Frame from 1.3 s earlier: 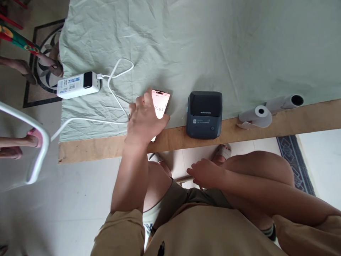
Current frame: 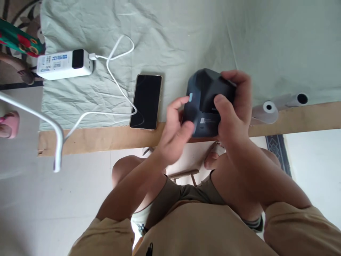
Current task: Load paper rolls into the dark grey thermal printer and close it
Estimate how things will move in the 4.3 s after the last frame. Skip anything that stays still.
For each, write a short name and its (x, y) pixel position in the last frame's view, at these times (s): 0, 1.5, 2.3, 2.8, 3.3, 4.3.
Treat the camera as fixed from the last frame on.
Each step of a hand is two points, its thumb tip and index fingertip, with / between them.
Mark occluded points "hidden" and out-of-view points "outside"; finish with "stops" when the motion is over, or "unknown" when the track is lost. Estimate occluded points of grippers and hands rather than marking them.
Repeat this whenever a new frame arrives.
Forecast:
dark grey thermal printer: (207, 105) (191, 114) (193, 110) (193, 113) (195, 117) (194, 118)
thick white paper roll: (265, 112) (265, 112) (257, 107) (254, 97) (221, 107) (197, 106)
left hand: (194, 120)/(189, 97) (169, 99)/(189, 98) (173, 95)/(193, 94) (176, 100)/(189, 97) (185, 103)/(191, 99) (184, 103)/(191, 101)
right hand: (216, 100)/(218, 81) (285, 63)/(290, 69) (253, 116)/(255, 97) (243, 103)/(248, 81) (205, 122)/(219, 101) (211, 113)/(208, 114)

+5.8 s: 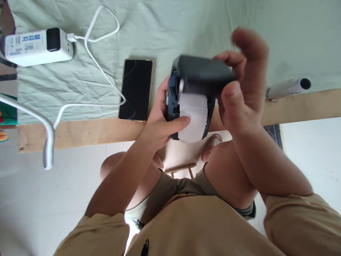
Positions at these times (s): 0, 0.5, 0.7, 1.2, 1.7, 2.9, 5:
dark grey thermal printer: (192, 105) (185, 103) (184, 104) (184, 101) (184, 102) (190, 105) (188, 102)
thick white paper roll: (193, 103) (186, 126) (187, 126) (186, 121) (184, 122) (204, 102) (238, 75)
left hand: (194, 114)/(177, 78) (175, 96)/(175, 83) (176, 97)/(178, 89) (157, 86)/(176, 88) (160, 84)/(178, 88) (181, 92)/(187, 84) (170, 88)/(183, 89)

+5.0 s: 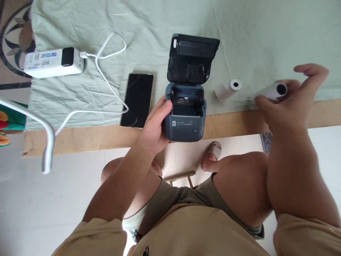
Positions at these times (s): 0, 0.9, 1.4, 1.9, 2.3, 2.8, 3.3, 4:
thin white paper roll: hidden (196, 101) (181, 106) (180, 107) (183, 108) (186, 128) (184, 137) (184, 131)
left hand: (169, 99)/(181, 100) (177, 103)/(181, 94) (169, 102)/(174, 92) (181, 111)/(171, 90) (183, 116)/(172, 91) (183, 121)/(172, 93) (177, 111)/(181, 103) (156, 97)/(178, 100)

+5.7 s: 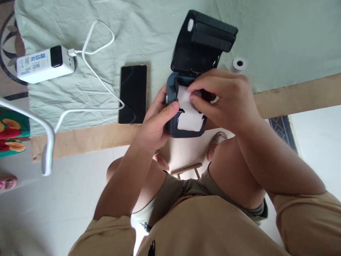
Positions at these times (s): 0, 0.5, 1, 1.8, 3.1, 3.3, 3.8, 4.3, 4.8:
thick white paper roll: (238, 65) (238, 65) (238, 65) (238, 65) (233, 74) (241, 59) (196, 89) (199, 93) (192, 97)
thin white paper roll: (189, 97) (193, 100) hidden hidden (262, 54) stops
left hand: (180, 98)/(184, 87) (184, 99)/(189, 88) (174, 94)/(183, 89) (172, 91)/(180, 89) (173, 90)/(181, 89) (173, 91)/(180, 86) (177, 95)/(182, 87) (180, 95)/(184, 88) (175, 95)/(182, 87)
right hand: (193, 96)/(189, 96) (196, 107)/(196, 92) unknown

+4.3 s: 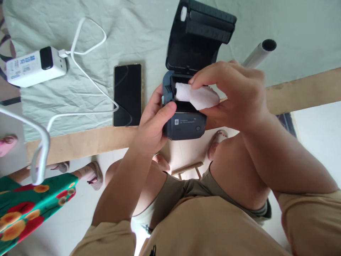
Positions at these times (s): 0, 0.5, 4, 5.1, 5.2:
dark grey thermal printer: (184, 105) (182, 105) (178, 103) (174, 101) (174, 101)
thick white paper roll: (193, 95) (185, 100) (181, 97) (261, 31) (243, 34)
left hand: (175, 96)/(180, 88) (170, 96)/(177, 87) (155, 90)/(170, 82) (155, 91)/(169, 87) (155, 91)/(169, 89)
right hand: (197, 97)/(192, 93) (191, 104)/(184, 103) (207, 55)/(209, 25) (243, 40)/(215, 54) (235, 48)/(217, 56)

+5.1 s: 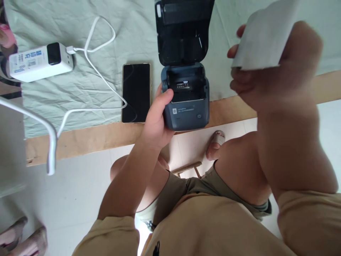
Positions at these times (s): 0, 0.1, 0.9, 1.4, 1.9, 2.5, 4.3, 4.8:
dark grey thermal printer: (185, 97) (185, 97) (186, 95) (186, 96) (191, 97) (195, 99) (193, 98) (187, 97)
thick white paper roll: (264, 37) (247, 40) (222, 75) (225, 81) stops
thin white paper roll: hidden hidden (263, 55) (256, 58) (234, 70) (199, 89) (192, 124) (184, 120)
left hand: (169, 87)/(181, 84) (169, 87)/(181, 86) (166, 86)/(182, 78) (169, 87)/(181, 84) (183, 89)/(184, 75) (190, 94)/(193, 77) (183, 96)/(190, 80) (156, 88)/(176, 90)
right hand: (247, 45)/(221, 56) (240, 51)/(223, 58) (224, 89)/(221, 53) (245, 73)/(255, 43) unknown

